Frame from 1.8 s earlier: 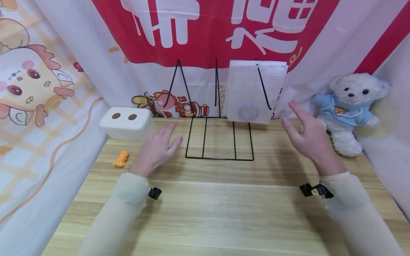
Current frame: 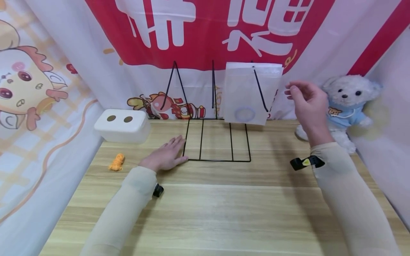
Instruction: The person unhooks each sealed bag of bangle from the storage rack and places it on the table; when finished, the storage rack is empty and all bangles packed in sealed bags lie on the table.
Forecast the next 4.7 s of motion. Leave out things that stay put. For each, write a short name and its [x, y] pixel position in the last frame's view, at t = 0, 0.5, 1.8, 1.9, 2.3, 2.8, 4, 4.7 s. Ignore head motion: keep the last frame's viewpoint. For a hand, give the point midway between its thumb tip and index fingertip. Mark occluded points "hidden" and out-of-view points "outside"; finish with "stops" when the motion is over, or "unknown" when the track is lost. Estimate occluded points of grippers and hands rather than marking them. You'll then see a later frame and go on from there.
sealed bag with lavender bangle: [250, 95] [250, 95] [249, 97] [250, 97] [251, 101] [254, 106] [259, 119] [261, 132]
right hand: [287, 84] [285, 82] [273, 76] [274, 75] [274, 75] [278, 78] [285, 94] [293, 107]

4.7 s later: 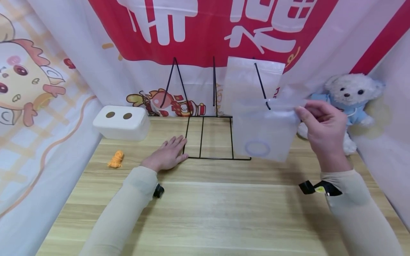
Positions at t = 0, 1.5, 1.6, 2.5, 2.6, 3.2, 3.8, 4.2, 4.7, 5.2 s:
sealed bag with lavender bangle: [263, 130] [309, 161] [313, 161] [328, 162] [329, 162] [321, 173] [318, 175] [317, 175] [311, 175] [311, 175]
right hand: [296, 106] [348, 145] [350, 146] unknown

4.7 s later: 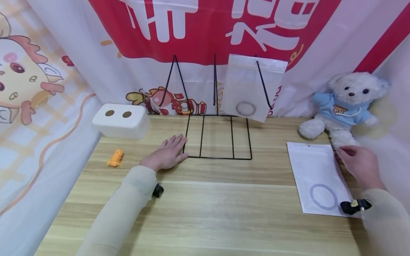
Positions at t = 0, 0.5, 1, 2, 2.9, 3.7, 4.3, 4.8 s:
right hand: [335, 150] [329, 142] [321, 124] [293, 86] [280, 71] stops

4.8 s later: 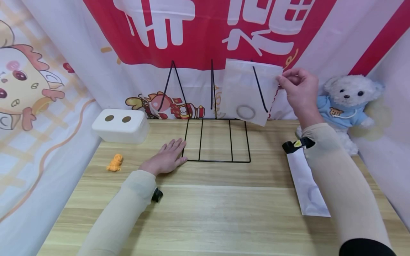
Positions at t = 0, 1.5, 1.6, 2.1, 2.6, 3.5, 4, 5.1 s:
sealed bag with brown bangle: [252, 95] [256, 109] [257, 110] [259, 115] [261, 123] [263, 136] [268, 148] [292, 171]
right hand: [275, 74] [284, 83] [285, 84] [288, 89] [292, 98] [297, 112] [305, 125] [329, 157]

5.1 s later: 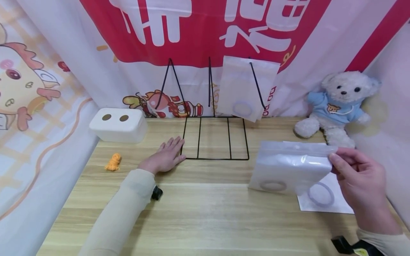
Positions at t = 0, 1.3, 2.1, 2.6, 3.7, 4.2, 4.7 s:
sealed bag with brown bangle: [290, 168] [288, 172] [283, 174] [281, 176] stops
right hand: [327, 153] [315, 142] [299, 144] [295, 145] [293, 146] [291, 129] [290, 116]

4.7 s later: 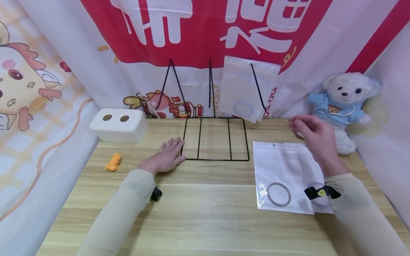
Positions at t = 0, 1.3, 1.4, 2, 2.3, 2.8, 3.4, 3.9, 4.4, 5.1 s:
sealed bag with pale blue bangle: [249, 89] [249, 89] [249, 89] [247, 89] [246, 89] [247, 89] [249, 91] [249, 96] [251, 99] [254, 109]
right hand: [290, 117] [277, 79] [276, 78] [272, 79] [272, 79] [272, 79] [269, 74] [271, 74] [274, 77] [281, 86]

